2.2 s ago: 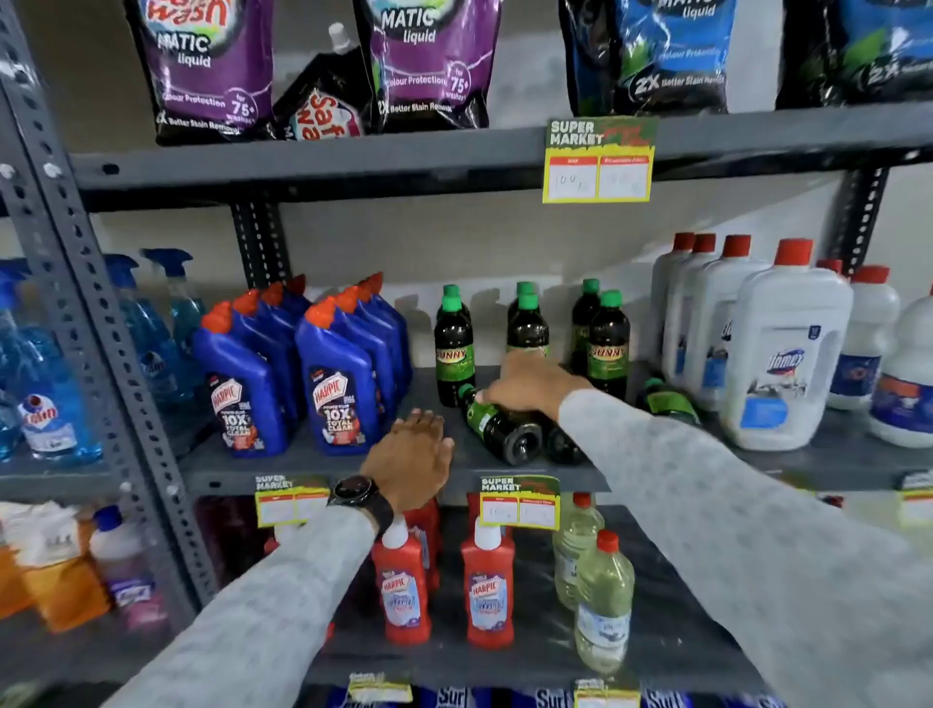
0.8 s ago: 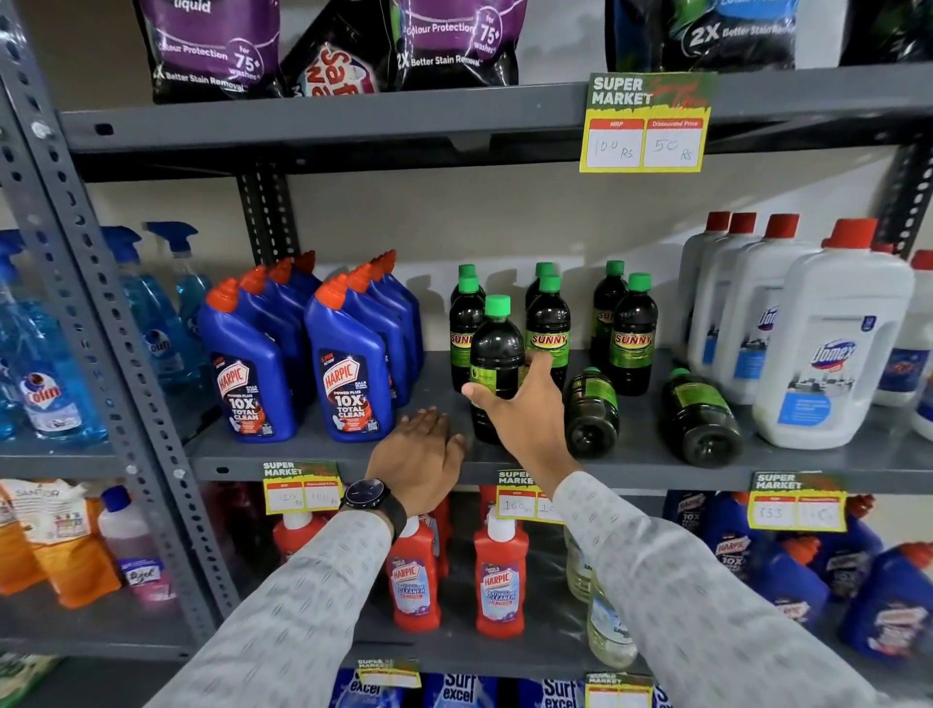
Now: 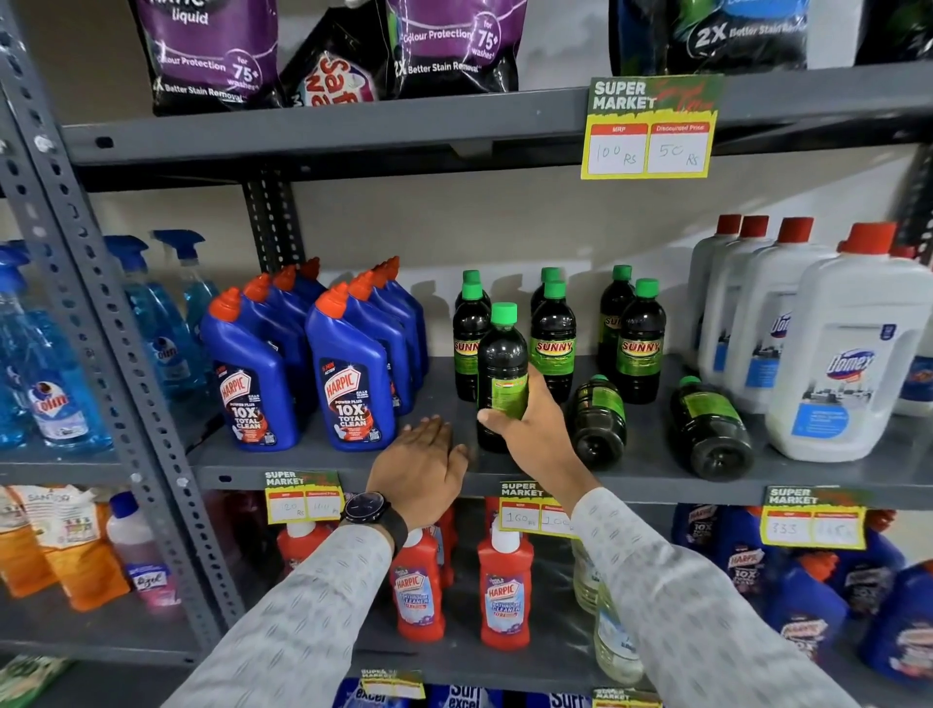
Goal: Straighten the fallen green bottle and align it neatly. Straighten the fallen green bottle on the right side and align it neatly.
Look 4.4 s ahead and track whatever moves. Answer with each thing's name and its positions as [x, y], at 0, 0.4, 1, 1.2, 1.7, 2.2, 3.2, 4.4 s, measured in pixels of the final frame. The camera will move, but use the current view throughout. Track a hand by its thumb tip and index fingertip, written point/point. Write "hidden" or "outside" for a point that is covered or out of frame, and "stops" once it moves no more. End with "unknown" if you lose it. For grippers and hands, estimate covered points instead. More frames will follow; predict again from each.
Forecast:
dark Sunny bottle with green cap: [598, 419] [598, 419] [598, 419] [598, 419] [598, 419] [596, 422] [593, 366] [588, 381]
right hand: [481, 415]/[509, 365] [482, 416]/[506, 365] [474, 419]/[511, 374] [485, 419]/[510, 375] [469, 416]/[505, 375] [571, 364]/[606, 375] [564, 389]/[612, 344] [563, 426]/[588, 378]

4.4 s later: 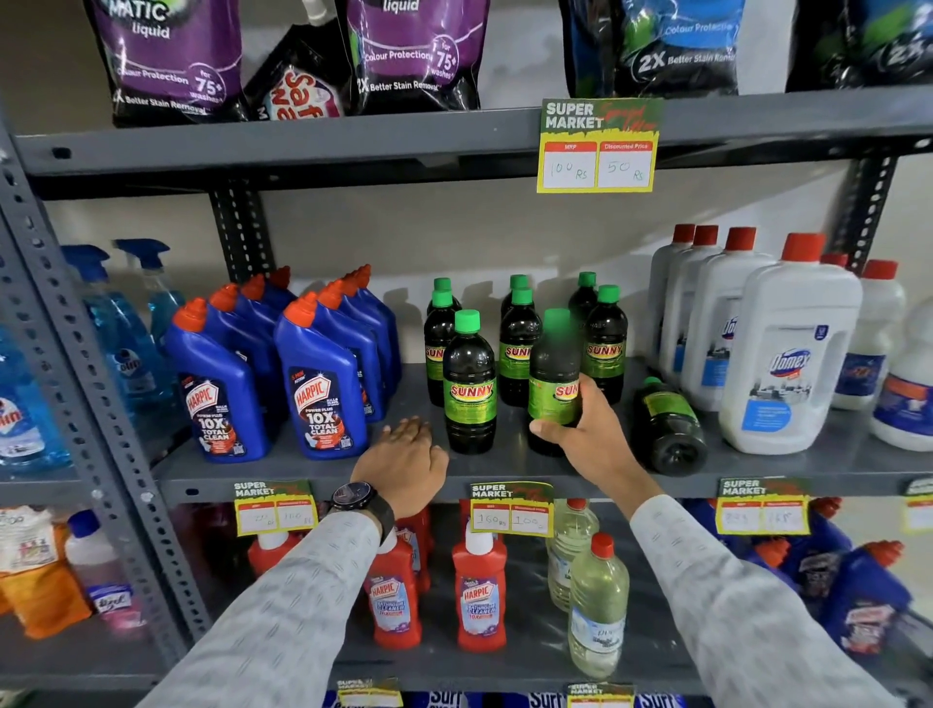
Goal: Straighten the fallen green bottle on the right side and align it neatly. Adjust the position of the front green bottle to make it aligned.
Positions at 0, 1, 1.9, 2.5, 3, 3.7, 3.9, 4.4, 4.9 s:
dark Sunny bottle with green cap: [666, 425] [666, 425] [673, 429] [636, 374] [630, 382] stops
left hand: [434, 445]/[425, 422] [435, 445]/[426, 420] [435, 446]/[425, 421] [436, 443]/[425, 420] [435, 445]/[425, 419] [436, 445]/[425, 420] [435, 445]/[425, 421] [435, 444]/[425, 421] [459, 423]/[424, 386]
right hand: [530, 428]/[554, 381] [521, 428]/[567, 384] [632, 421]/[667, 411] [604, 388]/[662, 356] [612, 413]/[645, 370] [608, 418]/[633, 380] [601, 417]/[635, 378] [601, 417]/[649, 377] [590, 422]/[613, 385]

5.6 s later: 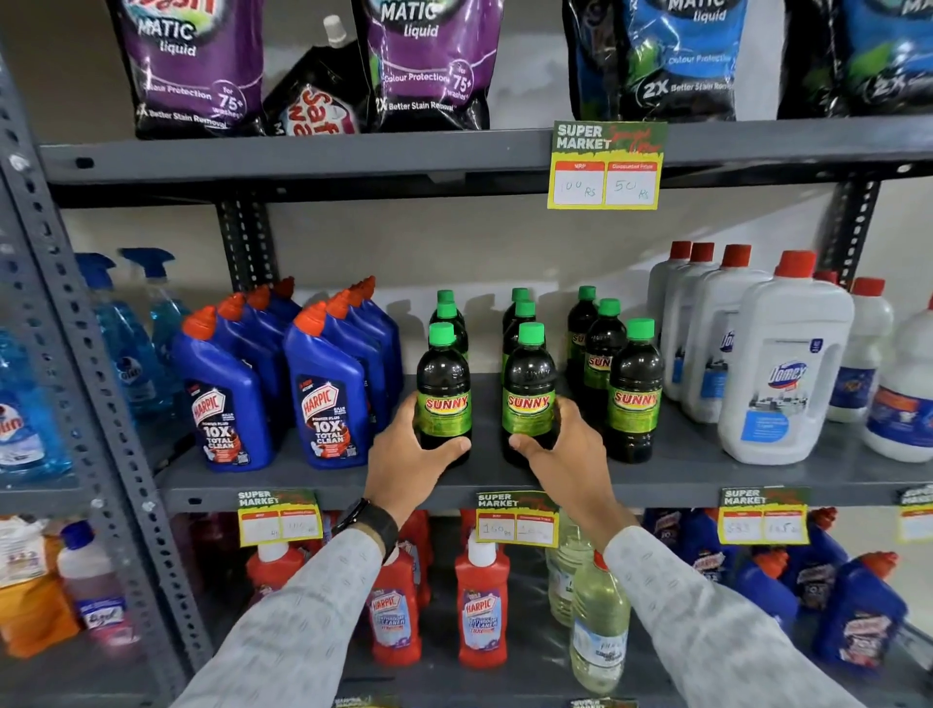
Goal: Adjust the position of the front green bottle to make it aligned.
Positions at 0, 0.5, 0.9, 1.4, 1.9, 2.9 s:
left hand: [468, 439]/[430, 390] [466, 445]/[431, 392] [464, 447]/[426, 392] [463, 447]/[429, 392] [439, 439]/[412, 402] [558, 449]/[524, 395]
right hand: [514, 435]/[552, 397] [520, 444]/[551, 398] [522, 444]/[547, 394] [523, 446]/[544, 390] [552, 447]/[584, 392] [619, 444]/[653, 395]

